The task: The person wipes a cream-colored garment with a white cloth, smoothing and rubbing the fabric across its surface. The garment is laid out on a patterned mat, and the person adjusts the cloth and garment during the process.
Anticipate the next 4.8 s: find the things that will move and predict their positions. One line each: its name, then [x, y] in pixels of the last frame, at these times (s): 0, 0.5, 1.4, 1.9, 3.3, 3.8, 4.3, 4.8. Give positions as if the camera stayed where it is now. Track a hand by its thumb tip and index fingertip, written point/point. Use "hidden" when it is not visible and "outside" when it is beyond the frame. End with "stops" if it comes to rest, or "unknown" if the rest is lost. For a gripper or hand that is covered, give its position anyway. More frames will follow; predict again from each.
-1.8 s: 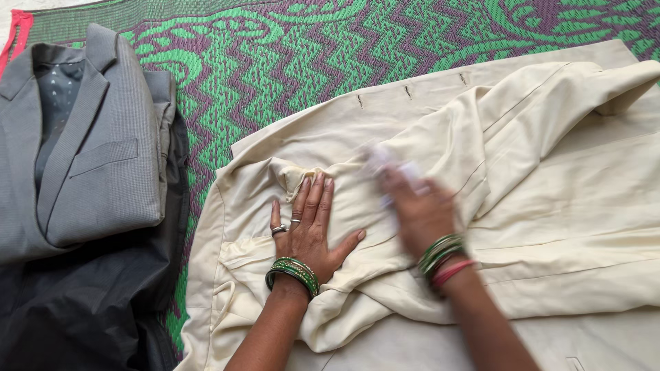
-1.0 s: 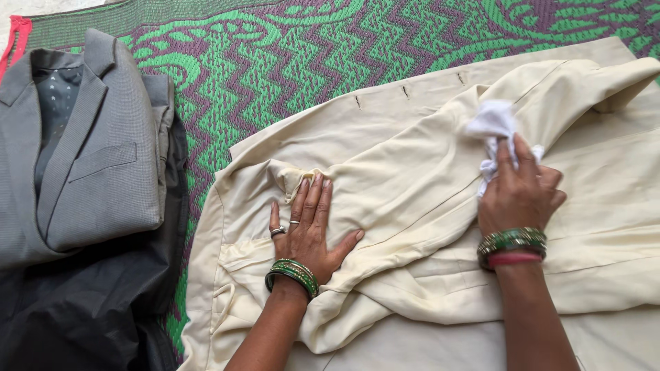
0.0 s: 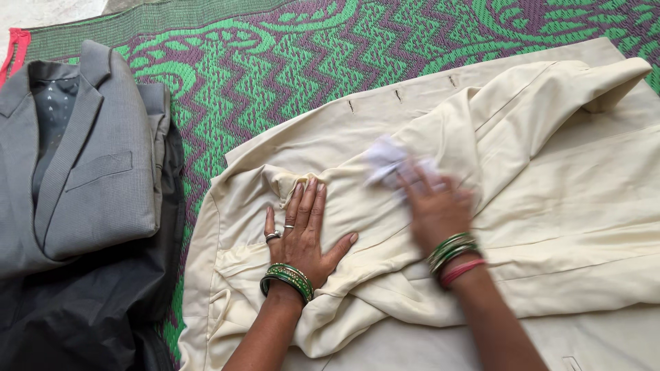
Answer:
white cloth: [395, 167] [491, 136] [481, 157] [428, 154] [516, 143] [585, 137] [493, 137] [470, 173]
left hand: [355, 239]/[319, 186] [404, 271]/[412, 211] [341, 183]/[327, 154] [332, 185]/[337, 154] [334, 179]/[333, 155] [348, 191]/[350, 167] [372, 195]/[375, 165] [367, 170]/[367, 156]
right hand: [419, 205]/[398, 168] [492, 172]/[499, 133] [476, 190]/[481, 156] [443, 180]/[442, 137] [501, 169]/[538, 136] [575, 171]/[623, 131] [491, 166]/[494, 138] [503, 194]/[493, 172]

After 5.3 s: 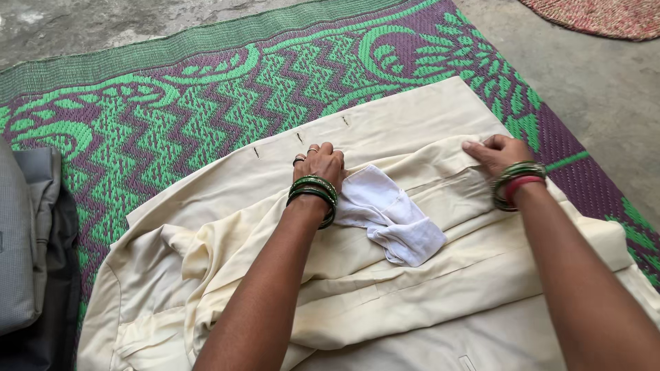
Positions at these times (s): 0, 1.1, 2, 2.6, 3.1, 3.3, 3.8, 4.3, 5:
white cloth: [387, 214] [428, 157] [315, 200] [291, 197] [383, 165] [317, 192] [314, 192] [405, 152] [424, 129]
cream jacket: [356, 253] [352, 243] [355, 234] [359, 235] [352, 237] [353, 236] [352, 235] [358, 241] [363, 249]
left hand: [344, 172]/[337, 164] [308, 207]/[308, 180] [307, 221]/[303, 185] [301, 224]/[299, 207] [301, 214]/[300, 185] [301, 215]/[295, 186] [302, 216]/[300, 191] [306, 219]/[302, 184] [385, 204]/[365, 171]
right hand: [469, 147]/[484, 153] [442, 147]/[437, 131] [323, 241]/[312, 210] [313, 226]/[310, 194] [396, 186]/[380, 162] [323, 225]/[316, 196] [319, 233]/[322, 197] [411, 170]/[409, 144] [430, 162]/[428, 138]

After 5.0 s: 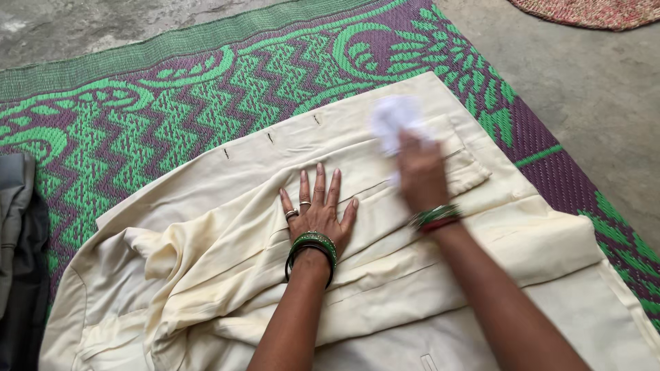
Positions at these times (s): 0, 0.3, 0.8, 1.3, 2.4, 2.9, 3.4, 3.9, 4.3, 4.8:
white cloth: [397, 126] [424, 128] [383, 145] [354, 165] [347, 169] [417, 121] [392, 127] [480, 165] [348, 190] [425, 104]
cream jacket: [335, 247] [336, 246] [339, 245] [340, 243] [338, 244] [336, 246] [339, 258] [339, 262] [339, 257] [339, 247]
left hand: [356, 202]/[337, 170] [354, 201]/[335, 167] [356, 201]/[337, 167] [354, 202]/[336, 173] [355, 200]/[337, 168] [320, 195]/[306, 159] [293, 204]/[292, 192] [355, 300]/[354, 284] [385, 261]/[347, 207] [386, 261]/[346, 200]
right hand: [402, 158]/[400, 134] [427, 156]/[429, 134] [394, 175]/[390, 153] [368, 198]/[364, 173] [367, 201]/[359, 177] [433, 152]/[404, 123] [411, 145]/[397, 140] [485, 182]/[469, 171] [362, 213]/[356, 188] [426, 136]/[422, 128]

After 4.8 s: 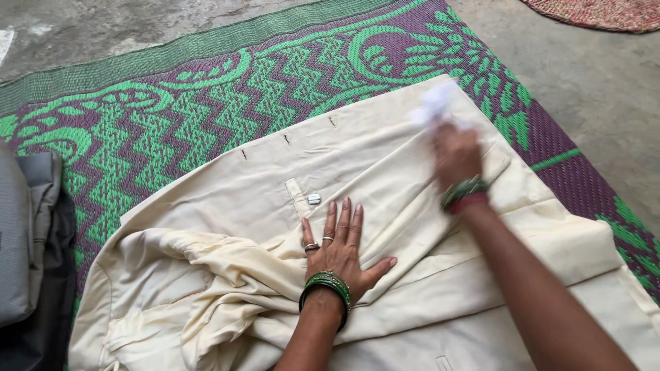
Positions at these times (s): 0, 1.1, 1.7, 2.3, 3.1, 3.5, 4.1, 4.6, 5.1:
white cloth: [435, 108] [474, 123] [466, 125] [444, 149] [315, 247] [464, 145] [484, 128] [377, 104] [382, 162]
cream jacket: [351, 247] [356, 245] [355, 250] [360, 256] [350, 256] [347, 256] [341, 246] [329, 246] [329, 244]
left hand: [397, 262]/[357, 202] [396, 263]/[356, 204] [397, 264]/[355, 205] [335, 300]/[297, 243] [318, 314]/[296, 265] [304, 300]/[298, 261] [247, 231]/[252, 212] [257, 188]/[245, 170] [281, 271]/[257, 217]
right hand: [436, 139]/[432, 131] [476, 139]/[482, 121] [463, 152]/[470, 129] [444, 164]/[445, 143] [343, 270]/[321, 256] [469, 167]/[481, 148] [476, 148]/[505, 132] [379, 112]/[397, 93] [394, 191]/[397, 176]

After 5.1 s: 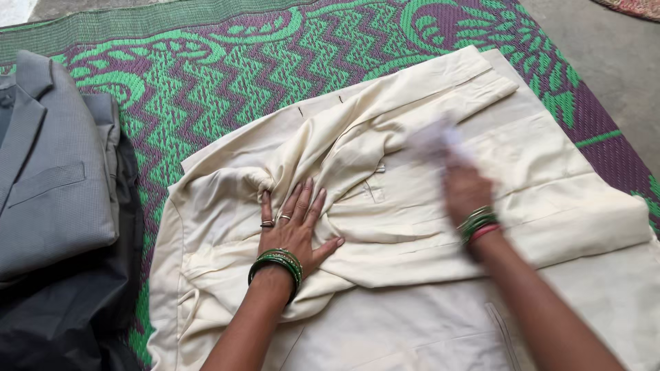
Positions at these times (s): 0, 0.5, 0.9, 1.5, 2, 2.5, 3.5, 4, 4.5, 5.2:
white cloth: [435, 142] [373, 195] [413, 165] [422, 160] [433, 157] [404, 205] [407, 115] [423, 143] [333, 140] [259, 169]
cream jacket: [392, 216] [389, 222] [388, 222] [385, 223] [385, 230] [391, 245] [373, 186] [378, 187] [384, 185] [382, 190]
left hand: [343, 238]/[322, 185] [337, 237]/[316, 185] [336, 234]/[315, 182] [336, 234]/[314, 181] [322, 224]/[318, 193] [272, 232]/[283, 213] [266, 158]/[262, 148] [340, 176]/[339, 148] [319, 195]/[310, 157] [259, 210]/[252, 183]
right hand: [446, 171]/[448, 157] [396, 234]/[384, 212] [418, 194]/[415, 170] [425, 191]/[421, 166] [429, 181]/[424, 156] [425, 245]/[410, 218] [415, 105]/[427, 80] [416, 144]/[428, 118] [332, 188]/[325, 167] [281, 217]/[258, 187]

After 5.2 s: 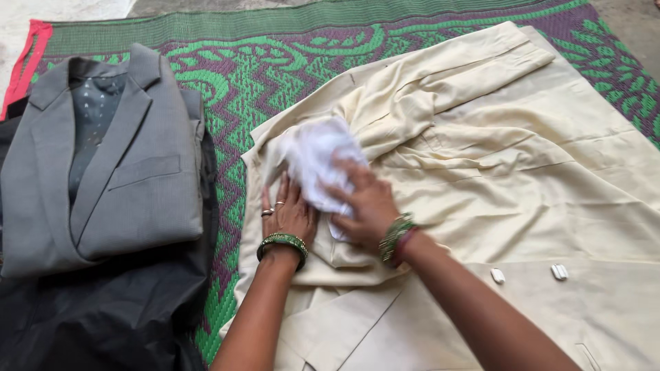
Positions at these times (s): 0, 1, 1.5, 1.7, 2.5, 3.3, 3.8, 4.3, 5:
white cloth: [325, 165] [361, 237] [360, 146] [349, 142] [415, 192] [434, 135] [422, 159] [312, 188] [275, 184]
cream jacket: [443, 201] [440, 200] [428, 193] [429, 189] [434, 191] stops
left hand: [314, 208]/[308, 180] [292, 198]/[290, 172] [294, 192]/[282, 165] [302, 199]/[284, 167] [337, 182]/[336, 172] [261, 147]/[254, 145] [263, 144]/[253, 141] [296, 193]/[293, 159] [293, 224]/[284, 179]
right hand: [340, 217]/[323, 183] [403, 250]/[393, 247] [376, 105]/[384, 100] [367, 107]/[374, 102] [425, 179]/[420, 160] [467, 100]/[472, 95] [407, 175]/[403, 154] [298, 222]/[292, 185] [288, 213]/[284, 186]

